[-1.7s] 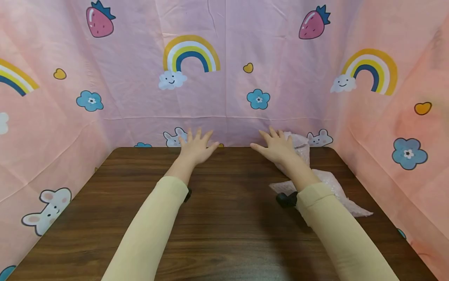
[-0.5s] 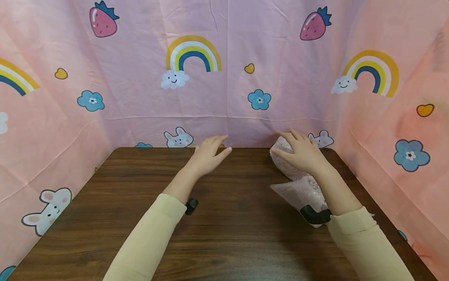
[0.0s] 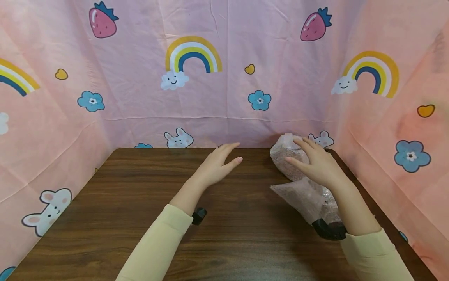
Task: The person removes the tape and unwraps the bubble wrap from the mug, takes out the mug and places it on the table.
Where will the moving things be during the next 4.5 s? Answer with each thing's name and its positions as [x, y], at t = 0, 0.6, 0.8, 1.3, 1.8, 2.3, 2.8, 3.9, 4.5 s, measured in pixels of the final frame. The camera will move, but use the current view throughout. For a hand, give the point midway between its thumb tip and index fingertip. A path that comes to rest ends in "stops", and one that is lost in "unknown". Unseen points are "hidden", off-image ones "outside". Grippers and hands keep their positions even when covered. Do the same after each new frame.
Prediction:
left hand: [234, 151] [244, 160] [249, 162] [261, 170] [268, 174] [275, 178] [278, 182] [285, 193] [282, 189]
right hand: [283, 149] [298, 159] [302, 162] [310, 170] [317, 176] [323, 181] [322, 186] [318, 186] [312, 186]

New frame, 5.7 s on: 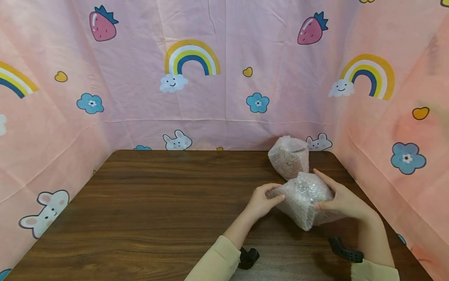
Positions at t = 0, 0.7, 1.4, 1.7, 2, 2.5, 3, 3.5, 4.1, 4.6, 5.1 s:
clear bubble wrap sheet: [306, 201] [298, 195] [277, 187] [266, 185] [257, 185] [245, 182] [239, 183] [235, 183] [234, 184] [233, 185] [232, 188]
left hand: [277, 191] [270, 187] [250, 180] [240, 178] [233, 177] [221, 174] [215, 175] [211, 177] [209, 178] [209, 175] [212, 172]
right hand: [306, 186] [299, 182] [280, 176] [268, 174] [260, 173] [249, 171] [241, 172] [237, 172] unknown

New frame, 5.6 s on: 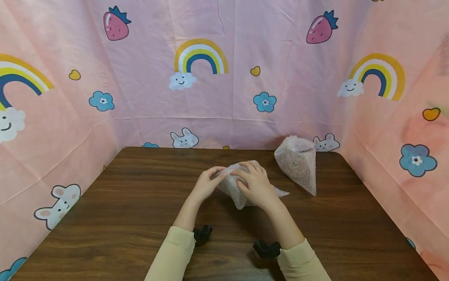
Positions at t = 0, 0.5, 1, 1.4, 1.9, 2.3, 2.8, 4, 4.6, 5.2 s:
right hand: [226, 177] [226, 181] [226, 183] [232, 175] [238, 169] [247, 161] [253, 158] [258, 173] [252, 178] [248, 181]

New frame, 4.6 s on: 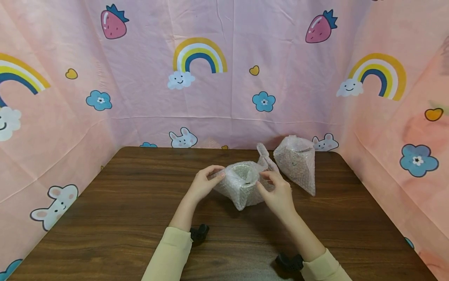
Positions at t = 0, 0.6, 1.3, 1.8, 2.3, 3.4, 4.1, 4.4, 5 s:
left hand: [218, 172] [221, 171] [224, 172] [228, 176] [229, 180] [223, 176] [213, 168] [208, 169] [203, 164]

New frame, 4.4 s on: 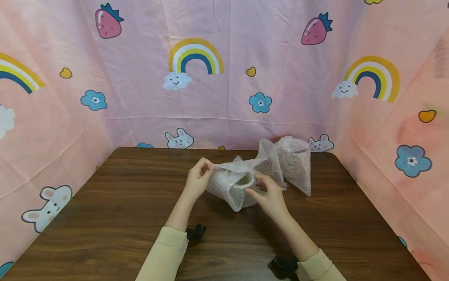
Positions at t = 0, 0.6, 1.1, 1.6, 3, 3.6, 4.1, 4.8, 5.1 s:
left hand: [204, 169] [200, 164] [198, 166] [196, 172] [199, 175] [200, 186] [199, 188] [199, 191] [200, 194]
right hand: [242, 183] [242, 183] [241, 182] [240, 183] [249, 165] [248, 168] [252, 170] [261, 176] [267, 181]

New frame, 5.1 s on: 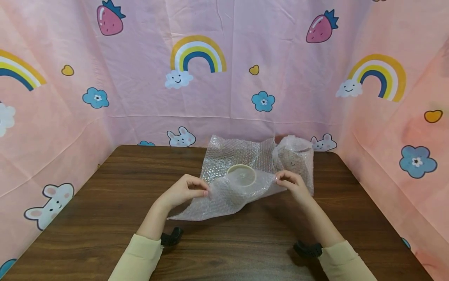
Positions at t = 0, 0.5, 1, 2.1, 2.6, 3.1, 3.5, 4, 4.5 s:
clear bubble wrap sheet: [237, 182] [238, 186] [238, 190] [238, 190] [237, 186] [238, 189] [238, 192] [240, 195] [239, 197]
left hand: [203, 193] [204, 197] [205, 201] [208, 208] [210, 204] [210, 208] stops
right hand: [270, 181] [276, 184] [268, 193] [263, 199] [262, 195] [263, 198] [265, 204] [265, 213] [266, 211]

